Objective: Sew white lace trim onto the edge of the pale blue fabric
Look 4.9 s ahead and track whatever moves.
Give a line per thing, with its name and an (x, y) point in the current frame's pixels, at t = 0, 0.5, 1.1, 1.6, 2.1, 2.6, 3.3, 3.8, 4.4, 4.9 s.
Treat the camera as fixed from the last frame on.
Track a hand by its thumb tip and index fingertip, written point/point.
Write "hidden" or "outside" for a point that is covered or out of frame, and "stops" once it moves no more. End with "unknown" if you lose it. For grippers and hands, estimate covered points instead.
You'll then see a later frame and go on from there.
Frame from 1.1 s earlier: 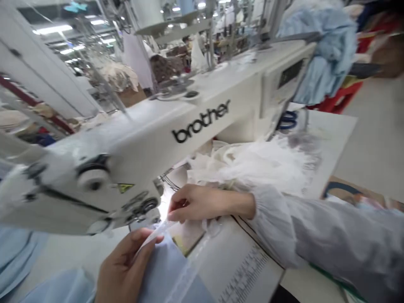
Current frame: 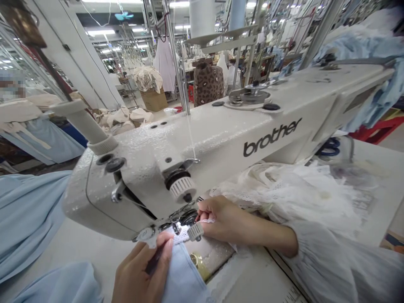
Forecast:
pale blue fabric piece: (182, 276) (180, 277) (178, 278) (181, 278) (181, 280) (181, 280) (182, 280) (184, 282) (187, 282) (188, 288)
white lace strip: (181, 236) (180, 236) (180, 236) (180, 241) (181, 241) (182, 240) (181, 239) (181, 240) (183, 244) (174, 265)
left hand: (171, 247)/(169, 245) (170, 244)/(164, 243) (164, 246)/(162, 244) (163, 251)/(169, 245) (163, 251)/(169, 244) (163, 252)/(171, 245) (166, 251)/(168, 237) (166, 248)/(164, 241) (166, 253)/(169, 246) (181, 269)/(176, 243)
right hand: (203, 228)/(204, 230) (201, 232)/(202, 232) (207, 229)/(197, 233) (204, 240)/(214, 247) (208, 240)/(221, 246) (206, 239)/(216, 244) (200, 216)/(205, 226) (203, 218)/(201, 224) (202, 223)/(203, 228) (188, 268)/(192, 264)

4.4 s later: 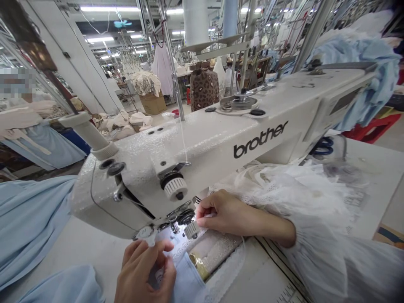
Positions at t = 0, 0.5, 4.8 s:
pale blue fabric piece: (187, 281) (187, 285) (179, 293)
white lace strip: (182, 244) (174, 264) (214, 270)
left hand: (166, 253)/(169, 247) (180, 269)/(176, 243) unknown
right hand: (200, 223)/(201, 228) (186, 266)/(191, 262) (273, 293)/(252, 269)

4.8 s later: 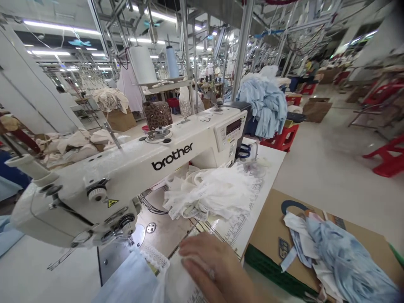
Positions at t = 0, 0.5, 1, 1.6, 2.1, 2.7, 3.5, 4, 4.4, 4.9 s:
white lace strip: (158, 261) (158, 261) (191, 242) (201, 262) (204, 264) (211, 258) (205, 257) (205, 266) (196, 262) (189, 247)
tied bundle of white lace strips: (211, 194) (206, 189) (201, 195) (208, 200) (210, 200) (209, 200) (206, 198) (210, 199) (210, 200) (202, 196)
right hand: (186, 256)/(178, 248) (202, 203)/(199, 178) (202, 190)/(203, 183) (205, 191)/(202, 189) (207, 193)/(194, 185) (200, 194)/(199, 193) (198, 182)/(204, 185) (220, 162)/(219, 168) (223, 164)/(221, 173) (206, 199)/(204, 184)

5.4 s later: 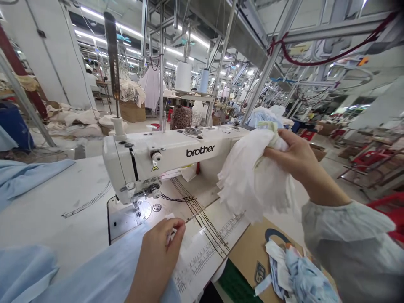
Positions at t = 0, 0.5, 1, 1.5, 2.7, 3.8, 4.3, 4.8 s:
pale blue fabric piece: (110, 274) (110, 274) (110, 274) outside (112, 300) outside outside (116, 302)
white lace strip: (172, 236) (169, 231) (167, 265) (160, 243) (146, 230) (147, 230) (149, 227) (148, 226)
tied bundle of white lace strips: (256, 175) (209, 190) (216, 192) stops
left hand: (184, 224)/(186, 226) (180, 220)/(179, 217) (162, 232)/(156, 221) (137, 217)/(128, 219) (119, 212)/(110, 224) (123, 212)/(114, 220) (124, 213)/(116, 224) (124, 213)/(117, 222)
right hand: (264, 144)/(264, 135) (203, 199)/(192, 186) (163, 260)/(161, 227) (174, 245)/(164, 245) (160, 239)/(152, 234) (169, 236)/(154, 235) (169, 227)/(156, 230) (161, 235)/(169, 227)

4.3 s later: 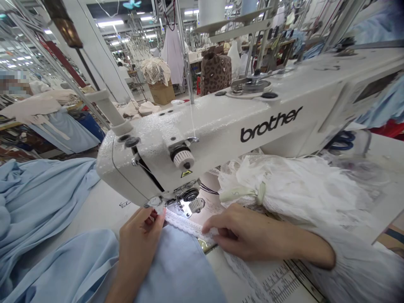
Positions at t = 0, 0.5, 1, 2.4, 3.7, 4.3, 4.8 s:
pale blue fabric piece: (177, 269) (179, 267) (176, 266) (178, 269) (179, 266) (177, 271) (171, 276)
white lace strip: (193, 230) (191, 228) (186, 222) (193, 220) (184, 220) (188, 231) (185, 227)
left hand: (164, 210)/(160, 219) (165, 211)/(161, 217) (161, 210)/(154, 216) (164, 216)/(161, 214) (162, 217)/(168, 218) (164, 216)/(162, 214) (161, 217)/(159, 218)
right hand: (218, 237)/(202, 239) (209, 243)/(218, 237) (203, 231)/(208, 232) (202, 236)/(209, 231) (209, 234)/(199, 232) (204, 242)/(194, 237) (206, 231)/(200, 232)

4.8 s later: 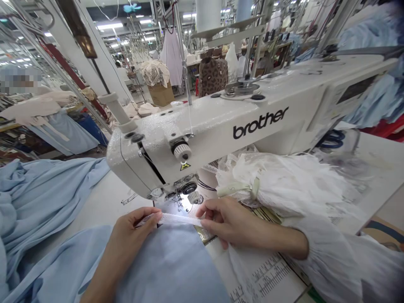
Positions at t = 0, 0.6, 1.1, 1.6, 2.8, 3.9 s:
pale blue fabric piece: (172, 266) (177, 259) (182, 264) (181, 263) (182, 262) (178, 242)
white lace strip: (184, 221) (191, 251) (198, 255) (198, 253) (197, 254) (186, 239)
left hand: (162, 212)/(160, 214) (177, 221)/(174, 226) (181, 224)/(178, 227) (181, 222)/(175, 227) (179, 225)/(185, 215) (176, 223)/(181, 214)
right hand: (205, 224)/(199, 225) (205, 260)/(200, 257) (193, 222)/(196, 222) (188, 220)/(193, 221) (191, 227)/(193, 230) (195, 236)/(190, 230)

